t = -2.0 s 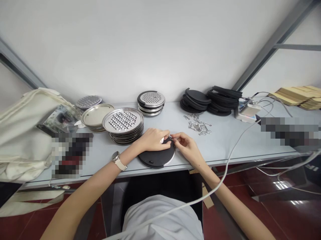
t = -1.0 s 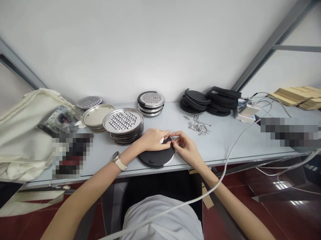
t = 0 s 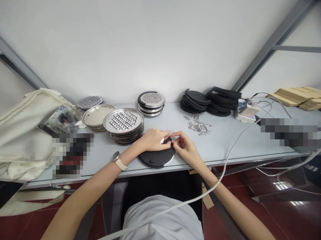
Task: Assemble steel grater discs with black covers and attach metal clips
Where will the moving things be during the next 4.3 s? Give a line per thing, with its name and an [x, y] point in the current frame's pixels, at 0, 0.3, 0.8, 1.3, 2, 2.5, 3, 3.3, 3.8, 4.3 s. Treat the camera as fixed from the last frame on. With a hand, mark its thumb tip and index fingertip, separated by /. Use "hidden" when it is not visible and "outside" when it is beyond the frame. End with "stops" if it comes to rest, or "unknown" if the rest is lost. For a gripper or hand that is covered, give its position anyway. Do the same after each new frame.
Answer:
right hand: [173, 141]/[171, 137] [173, 141]/[171, 138] [173, 142]/[171, 138] [174, 141]/[171, 139] [174, 138]/[175, 140] [174, 137]/[173, 137] [173, 138]/[175, 142] [173, 139]/[175, 143] [174, 139]/[177, 145] [174, 139]/[176, 145]

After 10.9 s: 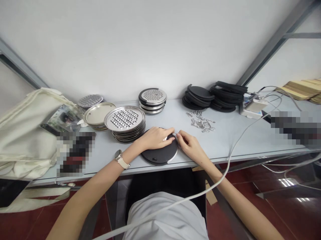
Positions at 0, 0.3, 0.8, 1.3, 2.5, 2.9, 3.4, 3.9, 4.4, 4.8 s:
left hand: [174, 139]/[172, 136] [174, 139]/[172, 134] [174, 139]/[172, 134] [174, 139]/[173, 134] [174, 139]/[172, 135] [174, 139]/[173, 135] [174, 140]/[173, 136] [173, 139]/[175, 137] [174, 139]/[174, 129] [174, 139]/[172, 135]

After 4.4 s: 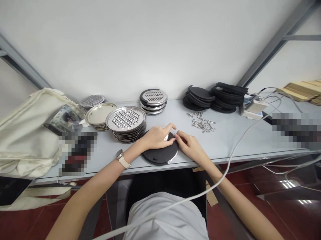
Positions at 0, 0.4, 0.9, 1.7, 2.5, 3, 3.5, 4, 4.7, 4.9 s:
left hand: [175, 139]/[175, 129] [174, 139]/[173, 135] [174, 139]/[174, 135] [174, 139]/[175, 136] [174, 139]/[173, 135] stops

